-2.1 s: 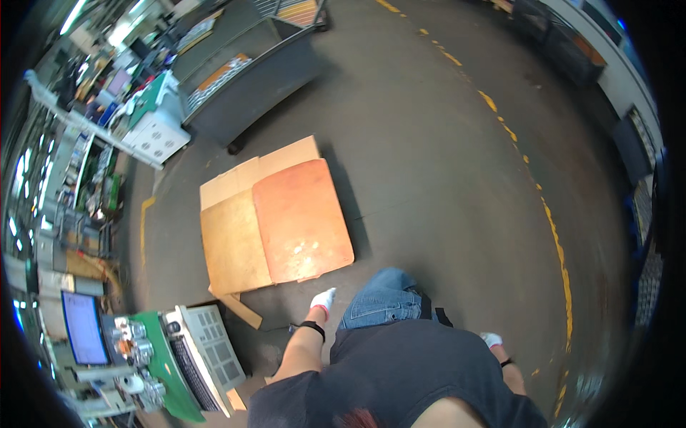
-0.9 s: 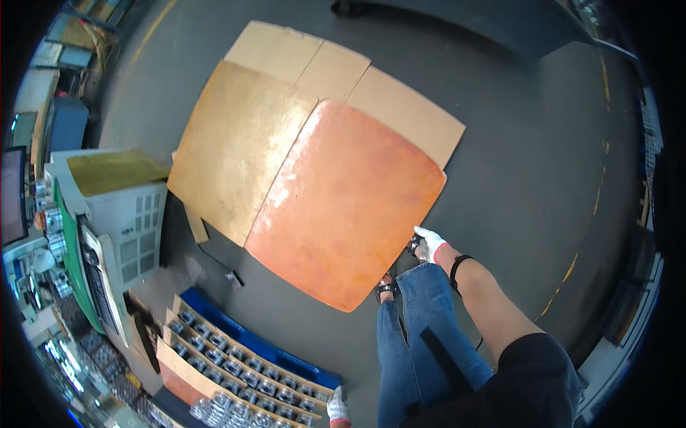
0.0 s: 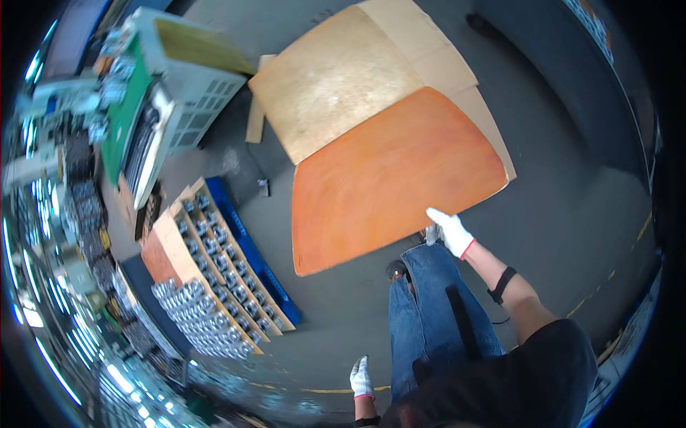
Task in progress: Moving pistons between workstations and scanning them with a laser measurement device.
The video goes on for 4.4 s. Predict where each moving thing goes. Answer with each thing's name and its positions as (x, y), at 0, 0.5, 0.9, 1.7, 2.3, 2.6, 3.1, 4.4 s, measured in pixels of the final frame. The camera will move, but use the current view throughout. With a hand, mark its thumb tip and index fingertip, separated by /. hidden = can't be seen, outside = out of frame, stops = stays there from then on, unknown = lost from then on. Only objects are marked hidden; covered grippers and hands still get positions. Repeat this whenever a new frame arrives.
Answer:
orange wooden board: (391, 180) (342, 139) (345, 239) (328, 391) (327, 380) (327, 368) (312, 348) (294, 325)
left hand: (365, 358)/(364, 357) (403, 403)/(404, 399) (414, 386)/(421, 374) (375, 426)/(370, 416) outside (326, 423)/(326, 415) (305, 362)/(307, 360) (284, 374)/(287, 372)
right hand: (430, 208)/(428, 211) (338, 133)/(345, 151) (315, 334)/(310, 358) outside (260, 347)/(266, 348) (282, 320)/(293, 320) (300, 332)/(308, 336) (256, 298)/(262, 298)

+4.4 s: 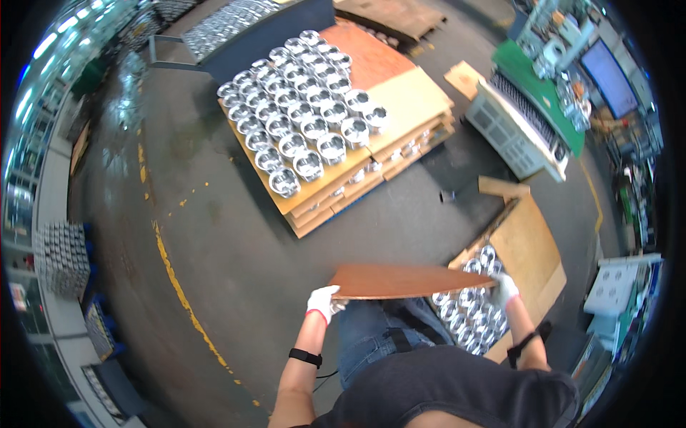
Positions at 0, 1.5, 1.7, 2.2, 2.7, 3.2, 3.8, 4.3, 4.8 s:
orange wooden board: (405, 281) (281, 83) (262, 71) (258, 45) (274, 81) (274, 91) (276, 97) (275, 103) (276, 92)
left hand: (336, 286)/(339, 288) (194, 134)/(201, 130) (185, 132)/(192, 128) (201, 107)/(204, 107) (253, 166)/(256, 166) (257, 173)/(262, 177) stops
right hand: (492, 272)/(487, 274) (409, 33)/(406, 34) (372, 20)/(370, 22) (339, 15)/(337, 19) (348, 94)/(344, 98) (350, 110)/(350, 118) (354, 115)/(354, 126) (353, 112)/(355, 121) (353, 151)/(360, 154)

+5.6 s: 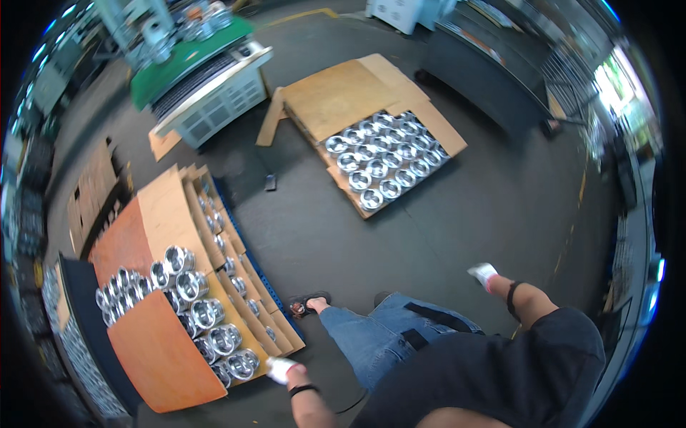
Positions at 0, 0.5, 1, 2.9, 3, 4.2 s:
rectangular cardboard strip: (437, 125) (437, 125) (437, 125) (449, 155) (436, 185) (333, 329)
left hand: (267, 360)/(276, 361) (466, 241)/(460, 237) (356, 294)/(355, 299) (492, 309)/(492, 311) (508, 322)/(509, 323) (389, 379)/(378, 377)
right hand: (468, 276)/(469, 275) (472, 304)/(470, 308) (472, 231)/(471, 236) (461, 171)/(459, 177) (453, 189)/(450, 194) (303, 253)/(294, 255)

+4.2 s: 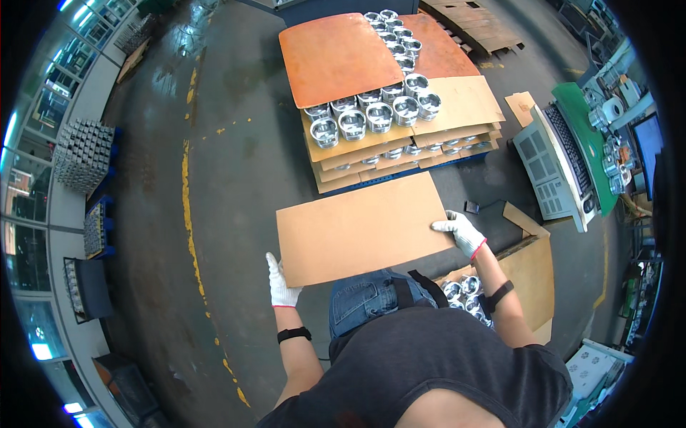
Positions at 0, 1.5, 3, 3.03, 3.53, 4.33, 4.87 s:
rectangular cardboard strip: (362, 229) (353, 118) stops
silver piston: (471, 285) (471, 285) (471, 285) (471, 285) (471, 285) (453, 294) (447, 279)
bunch of three silver pistons: (434, 315) (434, 315) (434, 315) (434, 315) (434, 315) (427, 311) (421, 321)
left hand: (289, 256)/(291, 248) (309, 139)/(305, 147) (305, 183)/(299, 193) (308, 187)/(303, 197) (414, 241)/(410, 238) (438, 283)/(445, 287) (431, 272)/(437, 273)
right hand: (434, 227)/(431, 218) (395, 121)/(407, 110) (416, 286)/(420, 294) (408, 296)/(410, 306) (389, 321)/(383, 327) (427, 301)/(434, 304) (419, 318)/(426, 329)

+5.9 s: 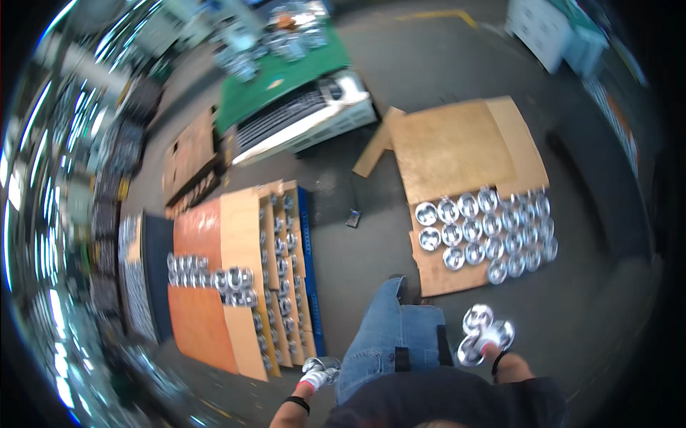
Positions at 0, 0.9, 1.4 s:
silver piston: (324, 370) (292, 314) (245, 176)
bunch of three silver pistons: (483, 335) (394, 180) (322, 70)
left hand: (328, 374)/(321, 374) (298, 312)/(290, 310) (248, 168)/(244, 171)
right hand: (469, 334)/(476, 317) (386, 185)/(378, 174) (321, 74)/(311, 70)

